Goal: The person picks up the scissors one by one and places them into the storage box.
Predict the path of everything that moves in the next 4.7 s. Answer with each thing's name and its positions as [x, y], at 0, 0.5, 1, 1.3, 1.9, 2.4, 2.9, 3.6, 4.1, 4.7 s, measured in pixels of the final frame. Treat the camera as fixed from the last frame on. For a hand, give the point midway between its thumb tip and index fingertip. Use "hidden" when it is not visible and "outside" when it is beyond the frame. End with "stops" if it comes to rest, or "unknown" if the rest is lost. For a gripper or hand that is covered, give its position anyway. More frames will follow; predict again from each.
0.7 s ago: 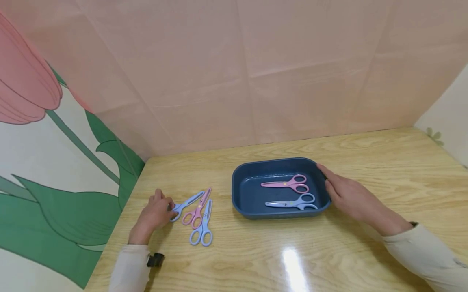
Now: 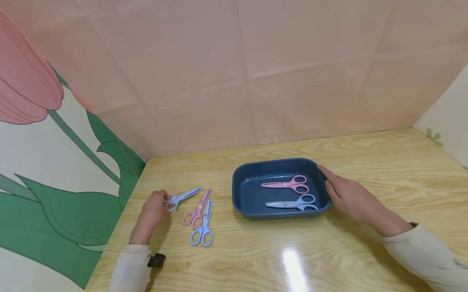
light blue scissors: [181, 198] [182, 196] [182, 195] [183, 194] [185, 193] [183, 194] [183, 190] [189, 185] [194, 185] [201, 181]
left hand: [179, 203] [180, 198] [183, 196] [183, 195] [186, 192] [185, 196] [185, 191] [189, 189] [194, 189] [201, 186]

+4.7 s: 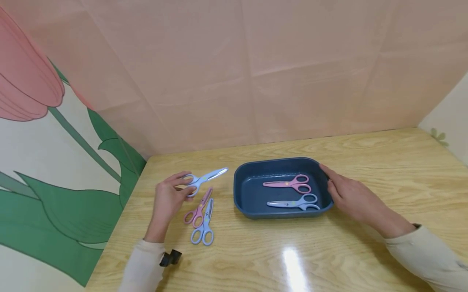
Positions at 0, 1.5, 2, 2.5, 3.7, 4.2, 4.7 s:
light blue scissors: [202, 180] [220, 187] [223, 187] [229, 187] [248, 188] [253, 189] [258, 193]
left hand: [203, 184] [221, 187] [224, 188] [229, 189] [247, 190] [253, 189] [257, 191]

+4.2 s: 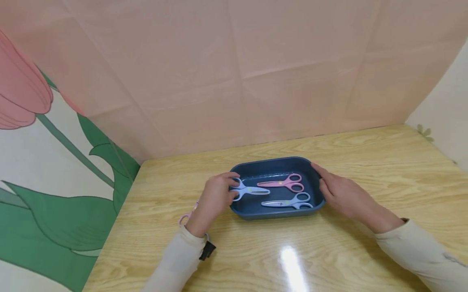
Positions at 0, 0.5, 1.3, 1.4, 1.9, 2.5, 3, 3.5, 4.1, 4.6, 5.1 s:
light blue scissors: [247, 190] [252, 193] [259, 197] [260, 197] [260, 199] stops
pink scissors: [185, 219] [185, 219] [185, 219] [185, 219] [185, 219] [185, 219] [185, 219] [185, 219] [185, 219] [199, 206] [199, 207]
left hand: [247, 189] [251, 192] [258, 197] [257, 198] [258, 200] [258, 201] [248, 192] [213, 196] [200, 209] [198, 221] [199, 224]

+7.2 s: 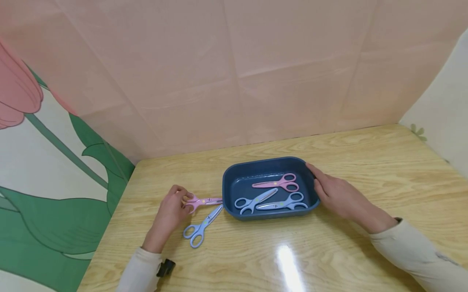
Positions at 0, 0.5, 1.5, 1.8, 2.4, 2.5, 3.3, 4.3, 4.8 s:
pink scissors: [200, 202] [202, 201] [203, 202] [204, 202] [203, 202] [203, 202] [201, 198] [195, 190] [199, 189]
left hand: [201, 203] [202, 200] [205, 202] [205, 202] [206, 202] [205, 203] [201, 200] [194, 191] [199, 191]

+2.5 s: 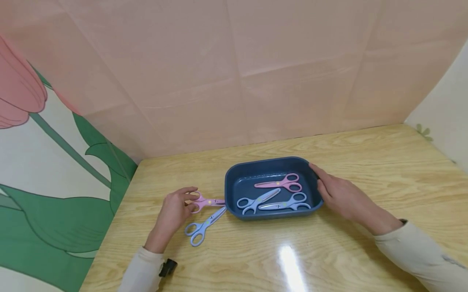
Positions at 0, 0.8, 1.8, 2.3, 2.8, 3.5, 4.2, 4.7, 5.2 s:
pink scissors: [205, 202] [203, 198] [197, 190] [202, 189] [212, 185] [217, 182] [228, 178] [232, 179] [240, 175]
left hand: [208, 202] [203, 199] [196, 191] [201, 190] [211, 186] [217, 183] [227, 180] [231, 180] [239, 176]

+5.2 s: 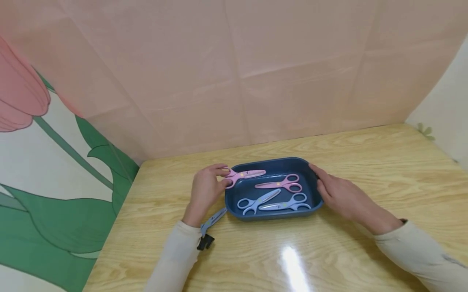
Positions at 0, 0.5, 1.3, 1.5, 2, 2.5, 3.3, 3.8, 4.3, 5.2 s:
pink scissors: [240, 175] [244, 171] [244, 175] [246, 177] [252, 178] [256, 180] [256, 184] stops
left hand: [239, 177] [244, 173] [244, 173] [247, 175] [251, 176] [253, 180] [249, 177] [226, 191] [207, 223] [207, 228]

